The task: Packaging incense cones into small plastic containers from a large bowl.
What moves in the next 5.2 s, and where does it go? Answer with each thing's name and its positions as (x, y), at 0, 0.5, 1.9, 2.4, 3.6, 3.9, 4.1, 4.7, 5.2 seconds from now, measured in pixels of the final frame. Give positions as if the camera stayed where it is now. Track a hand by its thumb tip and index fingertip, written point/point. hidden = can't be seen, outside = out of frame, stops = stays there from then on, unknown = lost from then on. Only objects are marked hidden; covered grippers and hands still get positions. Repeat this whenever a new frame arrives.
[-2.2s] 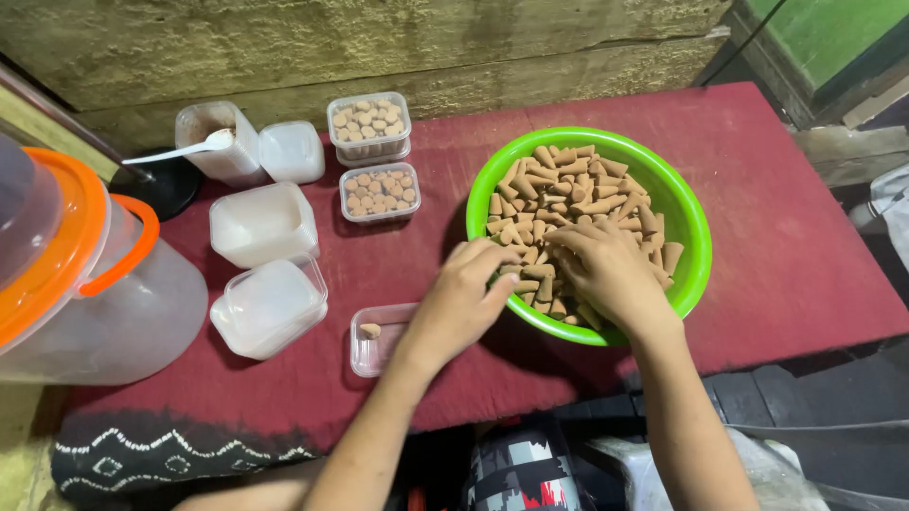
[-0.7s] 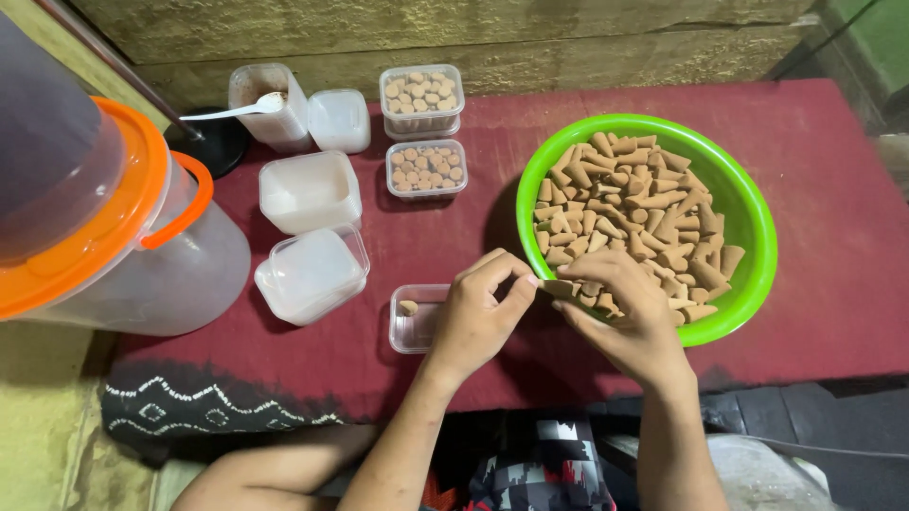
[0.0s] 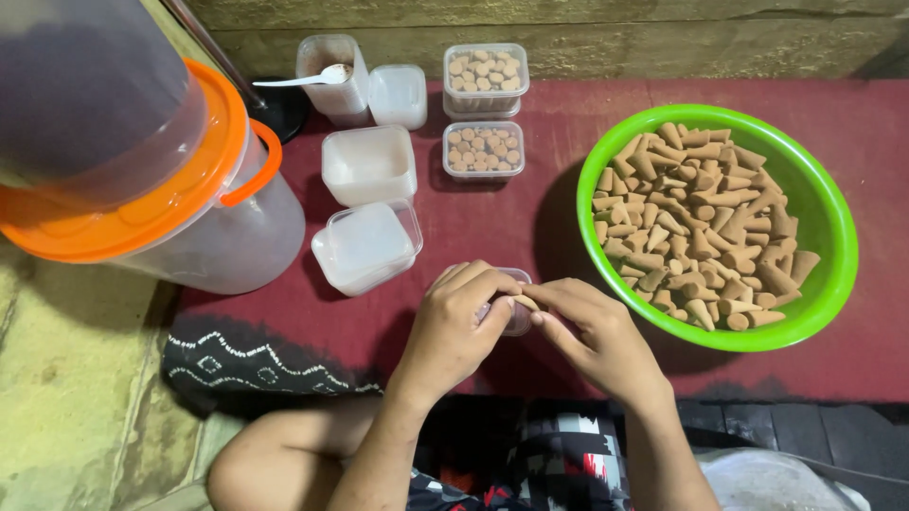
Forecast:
tan incense cone: (525, 302) (499, 308) hidden hidden hidden hidden hidden hidden (469, 285)
left hand: (511, 294)/(521, 294) (450, 287)/(466, 275) (450, 284)/(450, 281) (449, 282)/(449, 282) (455, 282)/(450, 266) (452, 285)/(449, 259) (456, 287)/(454, 266) (461, 294)/(459, 266) (441, 287)/(437, 270)
right hand: (534, 313)/(518, 290) (500, 313)/(497, 301) (479, 299)/(482, 297) (485, 297)/(480, 292) (483, 294)/(468, 246) (487, 299)/(471, 249) (490, 299)/(473, 249) (487, 297)/(475, 252) (491, 311)/(475, 257)

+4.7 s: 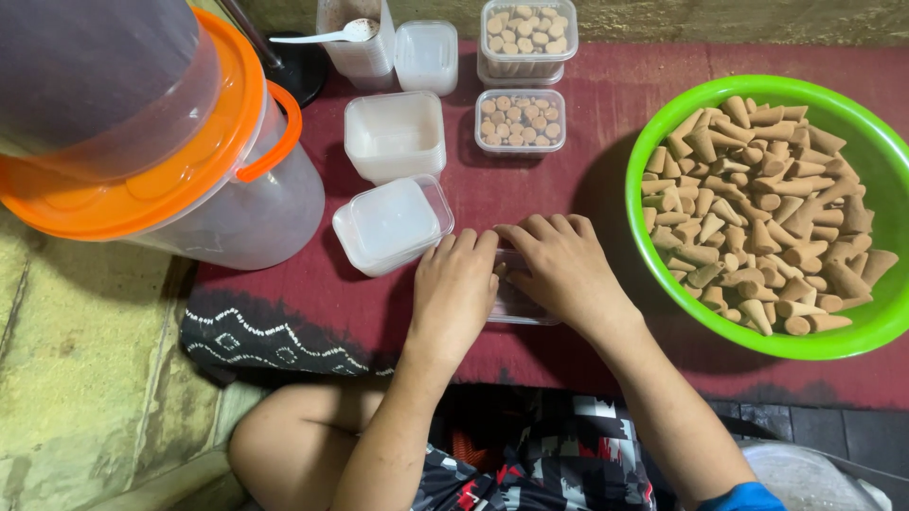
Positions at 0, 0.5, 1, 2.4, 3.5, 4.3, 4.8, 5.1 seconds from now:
tan incense cone: hidden hidden hidden hidden hidden (731, 258) (625, 313) (586, 306)
left hand: (490, 280)/(491, 250) (473, 274)/(470, 256) (570, 273)/(569, 278) (698, 244)/(690, 239) (706, 244)/(701, 233) (687, 253)/(692, 249) (598, 298)/(604, 306) (564, 286)/(565, 299)
right hand: (518, 283)/(506, 234) (525, 302)/(512, 244) (673, 327)/(659, 302) (737, 226)/(724, 215) (739, 234)/(725, 214) (743, 266)/(743, 241) (634, 320)/(627, 299) (596, 308)/(580, 293)

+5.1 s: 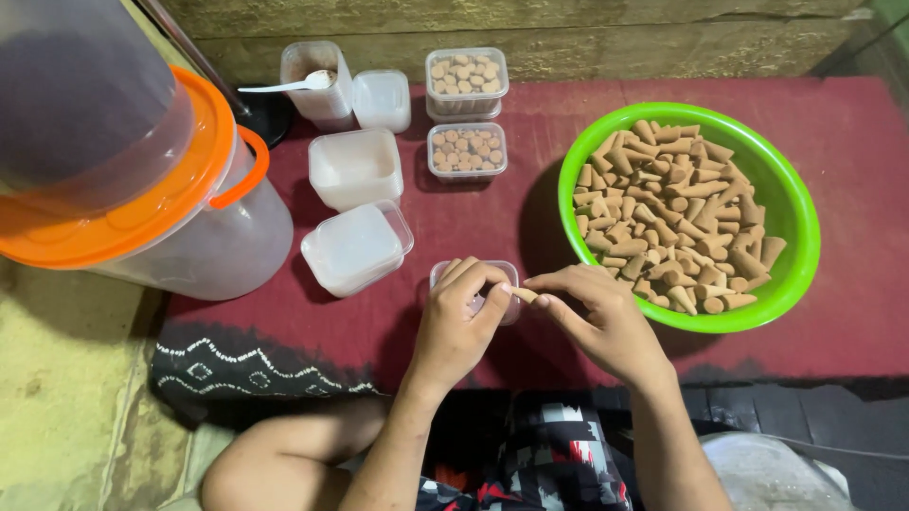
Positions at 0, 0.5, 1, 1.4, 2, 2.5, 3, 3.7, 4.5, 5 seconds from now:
tan incense cone: (525, 295) (501, 292) (479, 285) (473, 283) hidden hidden hidden (470, 280) stops
left hand: (506, 281)/(508, 292) (493, 274)/(490, 285) (438, 271)/(438, 272) (446, 274)/(446, 270) (449, 277)/(447, 272) (447, 277)/(449, 271) (441, 278)/(449, 270) (440, 280)/(448, 271) (442, 280)/(451, 271) (452, 283)/(455, 264)
right hand: (536, 298)/(523, 287) (503, 306)/(492, 292) (482, 299)/(483, 283) (487, 290)/(489, 280) (481, 281)/(484, 275) (476, 280)/(476, 277) (475, 282)/(481, 275) (493, 289)/(500, 273) (489, 293)/(478, 243) (494, 298)/(487, 248)

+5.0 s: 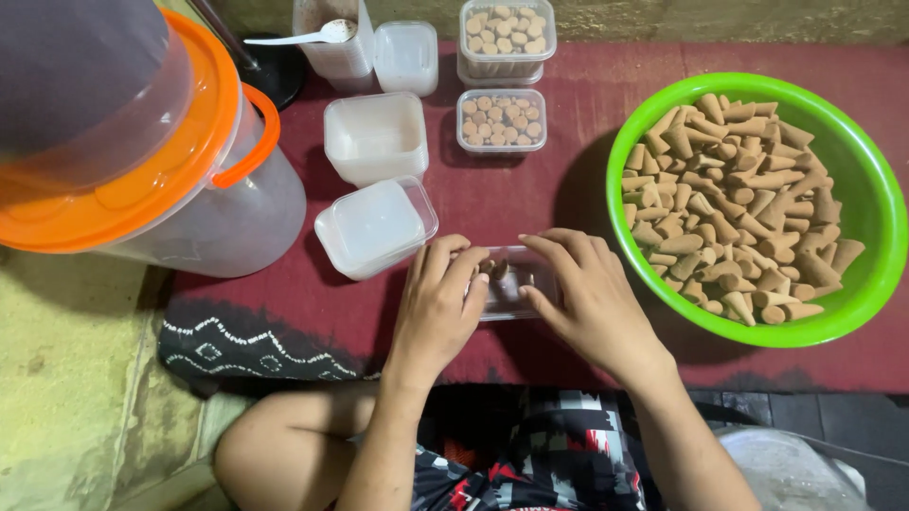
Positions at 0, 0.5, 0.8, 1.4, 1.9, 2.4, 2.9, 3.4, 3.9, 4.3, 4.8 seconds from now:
left hand: (481, 274)/(485, 255) (504, 325)/(473, 249) (497, 326)/(466, 250) (471, 306)/(445, 251) (475, 305)/(455, 253) (469, 303)/(452, 253) (460, 306)/(441, 267) (459, 315)/(440, 277) (534, 332)/(521, 300) (676, 295)/(662, 279) (664, 280)/(663, 267)
right hand: (526, 294)/(522, 239) (524, 323)/(549, 243) (516, 322)/(540, 246) (522, 316)/(544, 255) (522, 316)/(538, 259) (529, 313)/(541, 259) (538, 321)/(541, 295) (643, 357)/(634, 356) (727, 204)/(715, 203) (695, 208)/(704, 191) (703, 277)/(718, 243)

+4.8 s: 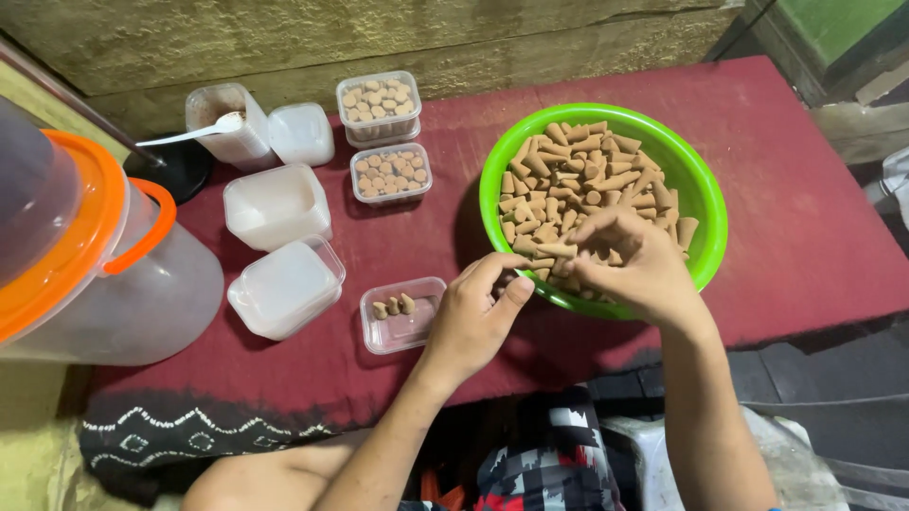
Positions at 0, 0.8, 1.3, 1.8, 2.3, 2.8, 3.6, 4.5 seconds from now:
tan incense cone: hidden hidden hidden (523, 226) (436, 302) (449, 331) (432, 297) (414, 294)
left hand: (527, 277)/(528, 266) (522, 210)/(523, 210) (527, 214)/(527, 199) (516, 241)/(517, 225) (434, 317)/(437, 301) (443, 334)/(445, 331) (416, 293)/(412, 299) (392, 285)/(387, 288)
right hand: (569, 269)/(571, 238) (588, 240)/(588, 219) (586, 237)/(580, 220) (599, 229)/(588, 215) (616, 227)/(603, 219) (479, 343)/(468, 316) (436, 305)/(436, 290) (427, 305)/(412, 283)

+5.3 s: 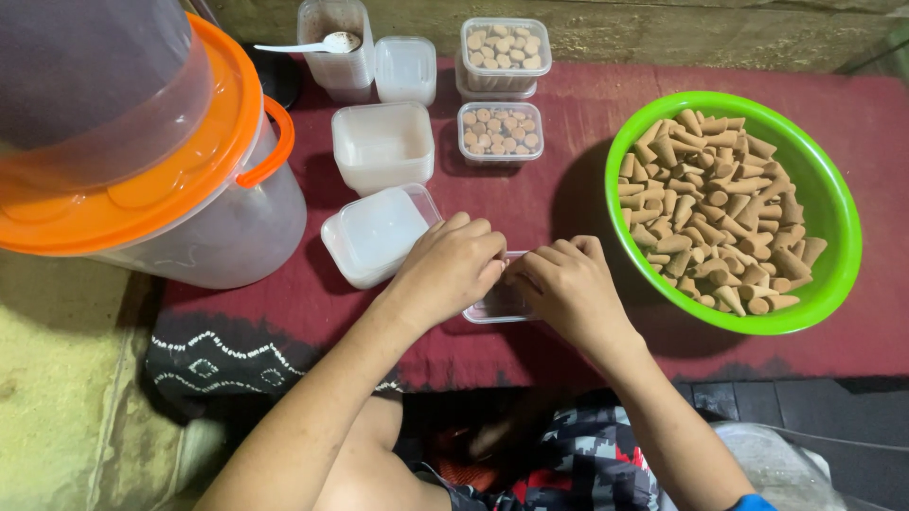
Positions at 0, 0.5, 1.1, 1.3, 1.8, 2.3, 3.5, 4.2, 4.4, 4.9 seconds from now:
tan incense cone: hidden hidden hidden hidden hidden hidden hidden (657, 296) (630, 297) (560, 279)
left hand: (500, 265)/(489, 263) (502, 266)/(497, 261) (499, 266)/(494, 265) (499, 266)/(493, 265) (499, 253)/(489, 257) (527, 263)/(516, 268) (697, 246)/(699, 242) (639, 305)/(653, 289) (615, 311)/(627, 283) (552, 288)/(551, 276)
right hand: (519, 282)/(523, 275) (527, 277)/(531, 267) (528, 275)/(526, 270) (526, 275)/(528, 273) (540, 279)/(539, 266) (675, 324)/(667, 315) (764, 282)/(761, 275) (679, 304)/(676, 293) (652, 303)/(650, 300) (574, 287)/(577, 271)

